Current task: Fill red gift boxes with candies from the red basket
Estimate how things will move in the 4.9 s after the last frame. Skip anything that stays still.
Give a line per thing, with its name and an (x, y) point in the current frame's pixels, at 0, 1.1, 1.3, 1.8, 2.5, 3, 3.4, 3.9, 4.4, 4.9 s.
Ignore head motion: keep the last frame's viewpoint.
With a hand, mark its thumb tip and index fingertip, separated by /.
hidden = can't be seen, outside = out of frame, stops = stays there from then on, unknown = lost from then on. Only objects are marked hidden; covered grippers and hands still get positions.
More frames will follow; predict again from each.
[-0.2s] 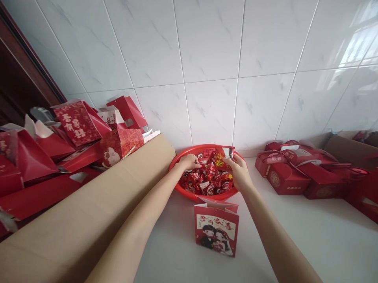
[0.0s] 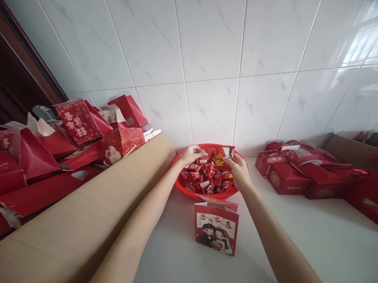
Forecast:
left hand: (208, 154)/(202, 155) (200, 185)/(198, 178) (201, 183)/(201, 176) (201, 184)/(203, 178) (197, 158)/(200, 148) (199, 189)/(190, 185) (200, 184)/(196, 179) (196, 161)/(197, 156) (197, 191)/(195, 187) (191, 188)/(192, 187)
right hand: (222, 156)/(224, 156) (219, 155)/(223, 155) (219, 155)/(223, 155) (219, 156)/(223, 155) (220, 168)/(216, 161) (217, 168)/(216, 163) (215, 167)/(222, 164) (218, 159)/(225, 160) stops

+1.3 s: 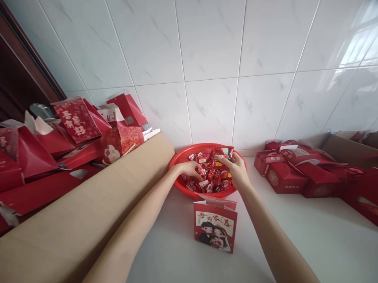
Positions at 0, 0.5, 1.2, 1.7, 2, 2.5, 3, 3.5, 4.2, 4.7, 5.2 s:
bunch of red candy packets: (223, 157) (223, 157) (215, 158) (217, 159) (219, 161) stops
left hand: (200, 182)/(200, 176) (200, 183)/(202, 178) (196, 157)/(199, 148) (197, 188)/(189, 185) (199, 183)/(195, 179) (195, 161)/(196, 155) (196, 190)/(194, 186) (190, 187)/(191, 187) (196, 192)/(196, 189) (194, 194)/(198, 196) (194, 192)/(197, 191)
right hand: (218, 155)/(222, 154) (218, 155)/(222, 155) (219, 167)/(215, 161) (216, 168)/(215, 162) (214, 166)/(221, 164) (217, 159)/(224, 159) (216, 160)/(222, 159) (216, 160)/(222, 160) (216, 161)/(222, 161) (215, 160)/(222, 162) (215, 160)/(220, 159)

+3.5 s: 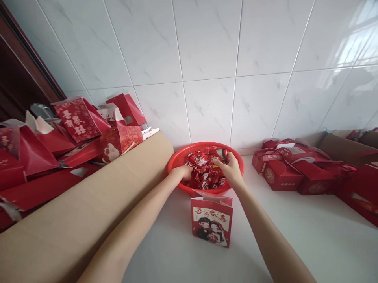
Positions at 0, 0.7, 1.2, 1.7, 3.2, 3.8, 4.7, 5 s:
red gift box with cartoon wedding couple: (211, 222) (211, 222) (211, 222) (211, 222) (219, 217) stops
bunch of red candy packets: (219, 158) (219, 158) (219, 158) (219, 157) (227, 164) (228, 171) (219, 182) (222, 170)
left hand: (189, 185)/(190, 185) (195, 189)/(195, 187) (193, 192)/(196, 194) (193, 190)/(196, 189) (209, 189)/(214, 192) (206, 202)/(212, 189) (210, 207)/(215, 193) (208, 207)/(215, 186)
right hand: (214, 158)/(220, 158) (213, 159)/(220, 159) (213, 159)/(220, 160) (213, 159)/(218, 157) (226, 177)/(221, 163) (223, 187)/(220, 177) (214, 200)/(217, 187) (215, 182)/(219, 172)

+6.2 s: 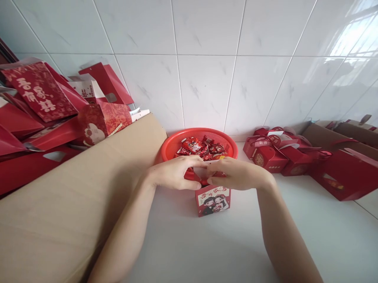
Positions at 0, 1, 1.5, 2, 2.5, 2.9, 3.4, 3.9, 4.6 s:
red gift box with cartoon wedding couple: (213, 197) (205, 173) (216, 182) (210, 186) (226, 191) (220, 193) (261, 193) (334, 182) (329, 178)
left hand: (201, 186)/(214, 170) (192, 146)/(200, 143) (195, 146)/(194, 124) (202, 154)/(208, 154) (213, 172)/(219, 170) (216, 174)/(214, 177) (218, 173)/(216, 172) (214, 172)/(213, 171) (212, 174)/(213, 173)
right hand: (212, 179)/(211, 187) (219, 151)/(216, 141) (228, 142)/(225, 136) (239, 153)/(231, 154) (240, 169)/(238, 168) (234, 175)/(232, 174) (285, 178)/(282, 179) (361, 180)/(358, 178) (263, 186)/(260, 180)

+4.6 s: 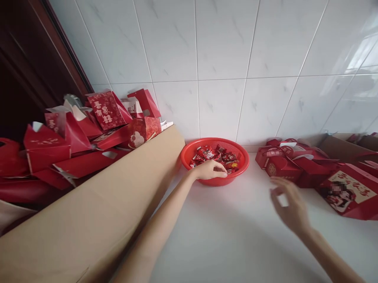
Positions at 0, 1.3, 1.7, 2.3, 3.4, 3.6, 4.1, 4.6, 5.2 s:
red floral gift box with Chinese characters: (106, 110) hidden hidden (183, 121) (229, 203) (228, 203) (225, 206) (225, 202) (225, 203)
right hand: (274, 189)/(270, 184) (242, 219)/(231, 213) (241, 218)/(231, 215) (240, 216)/(233, 208) (236, 220)/(235, 202) (236, 221)/(234, 203) (233, 224)/(232, 200) stops

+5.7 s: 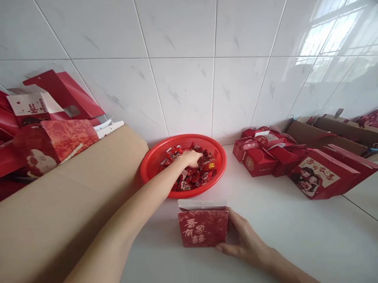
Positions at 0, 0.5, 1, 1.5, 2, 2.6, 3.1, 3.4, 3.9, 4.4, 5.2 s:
dark red candy with white label: hidden (193, 150) (193, 148) (214, 158) (240, 185) (251, 195) (248, 197) (247, 197) (246, 196) (245, 197) (243, 199)
left hand: (197, 168)/(202, 161) (192, 157)/(195, 153) (191, 148)/(194, 142) (210, 159)/(212, 153) (206, 160)/(212, 156) (204, 166)/(208, 161) (210, 170)/(209, 167) (205, 161)/(202, 165) (189, 149)/(194, 146) unknown
right hand: (215, 249)/(212, 213) (216, 246)/(213, 212) (220, 253)/(214, 211) (240, 195)/(233, 188) (245, 185)/(246, 189) (247, 186)/(245, 188) (245, 186)/(241, 189) (245, 187)/(241, 190) (244, 193)/(239, 189) (243, 193)/(239, 191) (240, 192)/(237, 193)

